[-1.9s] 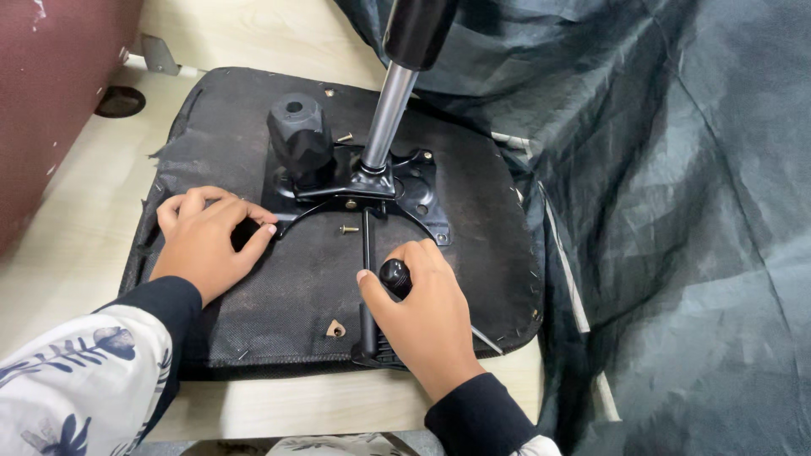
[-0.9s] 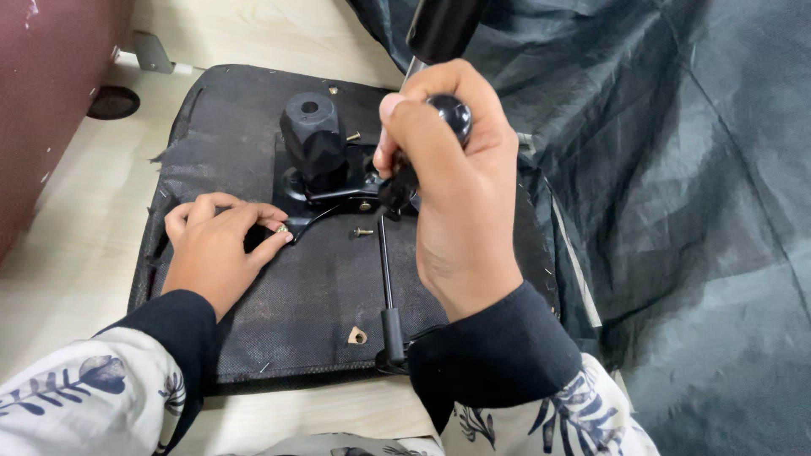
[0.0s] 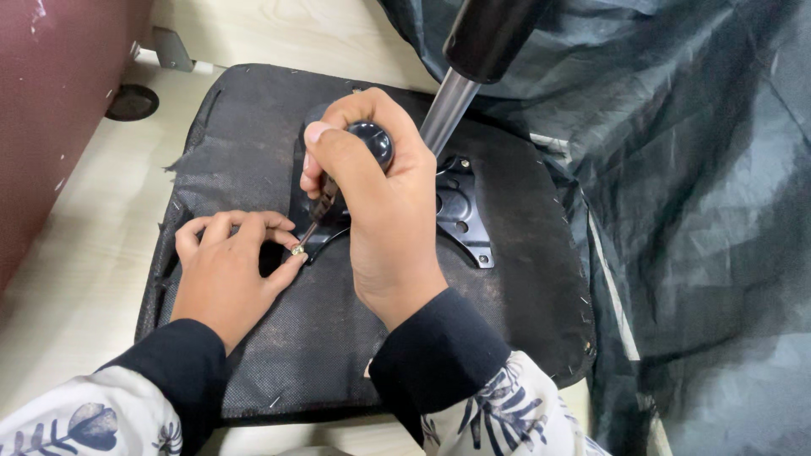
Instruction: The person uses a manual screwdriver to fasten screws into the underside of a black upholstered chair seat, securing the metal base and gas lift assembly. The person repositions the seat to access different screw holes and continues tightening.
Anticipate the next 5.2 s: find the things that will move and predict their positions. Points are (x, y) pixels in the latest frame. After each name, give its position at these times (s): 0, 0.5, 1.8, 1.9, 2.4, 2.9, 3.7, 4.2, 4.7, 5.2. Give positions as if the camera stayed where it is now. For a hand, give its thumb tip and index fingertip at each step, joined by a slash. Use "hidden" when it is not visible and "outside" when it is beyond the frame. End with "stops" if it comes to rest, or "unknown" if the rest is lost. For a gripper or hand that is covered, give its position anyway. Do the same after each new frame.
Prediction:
black-handled screwdriver: (336, 181) (319, 175) (308, 177) (305, 173) (297, 164) (306, 173) (314, 171) (306, 145) (278, 160) (313, 175)
left hand: (300, 257)/(282, 227) (299, 258)/(283, 229) (295, 265)/(288, 236) (296, 265)/(287, 238) (298, 265)/(286, 239) (297, 268)/(290, 241) (295, 269)/(284, 245) (290, 270)/(281, 238) (292, 270)/(276, 245) (293, 271)/(285, 245)
right hand: (320, 130)/(322, 144) (289, 111)/(301, 127) (284, 93)/(318, 111) (279, 91)/(312, 104) (232, 49)/(252, 114) (278, 57)/(287, 120) (324, 67)/(309, 93) (284, 109)/(288, 109) (229, 132)/(286, 134) (252, 86)/(291, 119)

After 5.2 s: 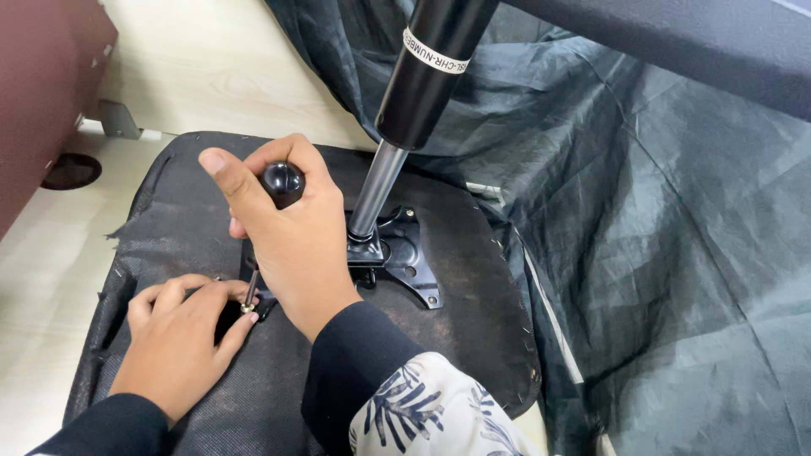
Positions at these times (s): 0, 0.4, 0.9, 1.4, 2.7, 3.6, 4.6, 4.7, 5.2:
black-handled screwdriver: (267, 231) (242, 234) (259, 228) (267, 229) (268, 242) (259, 244) (258, 241) (265, 243) (272, 246)
right hand: (207, 160)/(245, 182) (225, 152)/(204, 180) (226, 148)/(246, 167) (223, 165)/(236, 181) (247, 172)/(268, 183) (247, 169)/(238, 192) (235, 172)/(248, 186) (236, 172)/(256, 183) (227, 186)/(235, 210)

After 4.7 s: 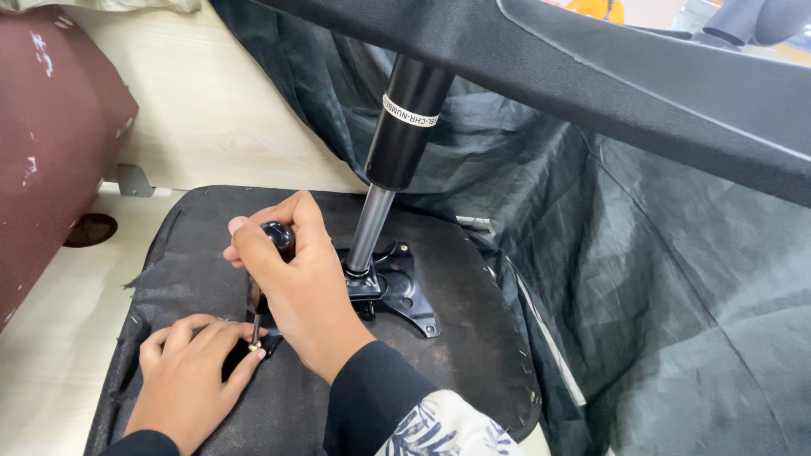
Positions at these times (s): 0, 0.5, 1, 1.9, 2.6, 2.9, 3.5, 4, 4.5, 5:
black-handled screwdriver: (264, 281) (270, 284) (278, 282) (264, 278) (266, 285) (276, 281) (285, 281) (290, 282) (285, 288) (289, 282)
right hand: (238, 223)/(255, 231) (231, 234)/(237, 255) (262, 244)/(256, 239) (239, 228)/(247, 234) (259, 229)/(244, 236) (272, 227)/(263, 230) (269, 231)/(290, 245) (261, 225)/(264, 250) (291, 228)/(271, 240) (276, 228)/(283, 236)

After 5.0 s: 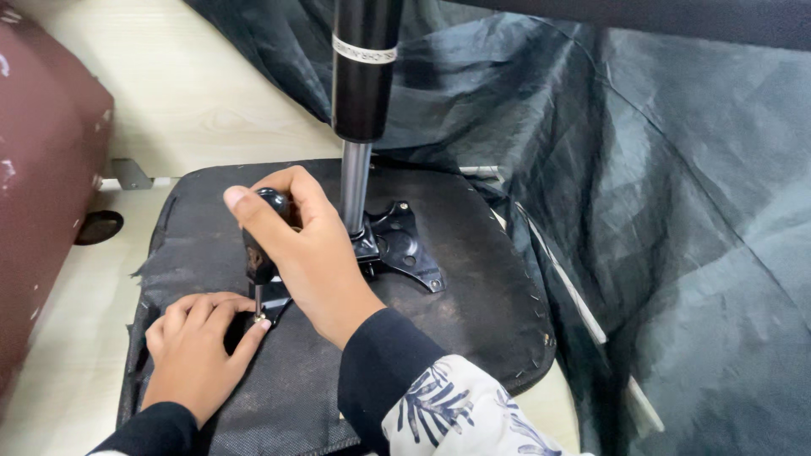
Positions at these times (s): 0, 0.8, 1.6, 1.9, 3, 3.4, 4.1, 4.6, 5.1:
black-handled screwdriver: (262, 251) (279, 244) (280, 242) (278, 250) (261, 253) (270, 249) (278, 249) (279, 251) (282, 244)
right hand: (237, 195)/(250, 205) (251, 184)/(252, 196) (263, 191)/(277, 190) (246, 196)/(258, 196) (261, 199)/(245, 187) (265, 198)/(257, 175) (249, 203)/(272, 204) (261, 198)/(262, 205) (275, 195)/(270, 196)

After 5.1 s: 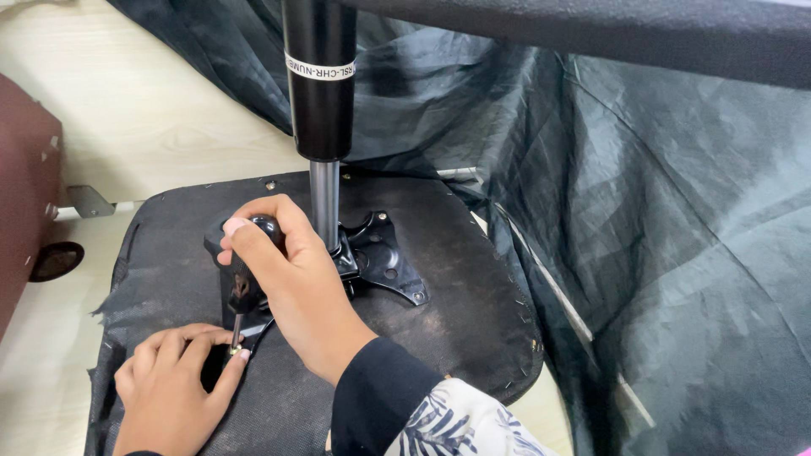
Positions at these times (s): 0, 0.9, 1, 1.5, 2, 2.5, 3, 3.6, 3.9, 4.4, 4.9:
black-handled screwdriver: (247, 280) (244, 282) (244, 279) (245, 278) (244, 288) (233, 296) (223, 291) (217, 293) (224, 294) (233, 300) (224, 300)
right hand: (235, 229)/(231, 229) (235, 220)/(221, 227) (257, 220)/(224, 225) (241, 220)/(227, 227) (219, 241)/(231, 242) (176, 260)/(194, 279) (214, 249)/(187, 243) (169, 260)/(189, 242) (176, 264)/(214, 244) (175, 264)/(206, 261) (221, 245)/(194, 261)

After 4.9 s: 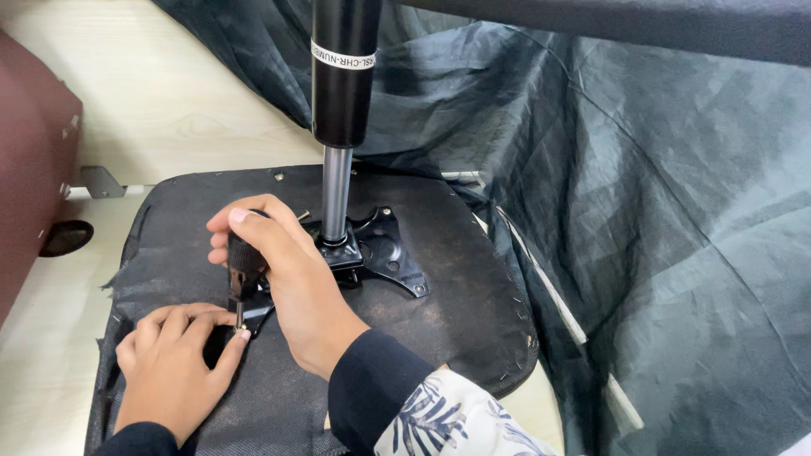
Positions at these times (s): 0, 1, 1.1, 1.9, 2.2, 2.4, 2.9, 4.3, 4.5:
black-handled screwdriver: (243, 267) (239, 273) (238, 273) (243, 260) (252, 260) (259, 261) (255, 265) (239, 262) (245, 264)
right hand: (245, 215)/(217, 229) (206, 228)/(203, 241) (205, 236)/(204, 244) (195, 241)/(221, 233) (219, 228)/(230, 219) (225, 226)/(235, 217) (220, 241)/(228, 244) (190, 239)/(215, 242) (192, 240)/(224, 248)

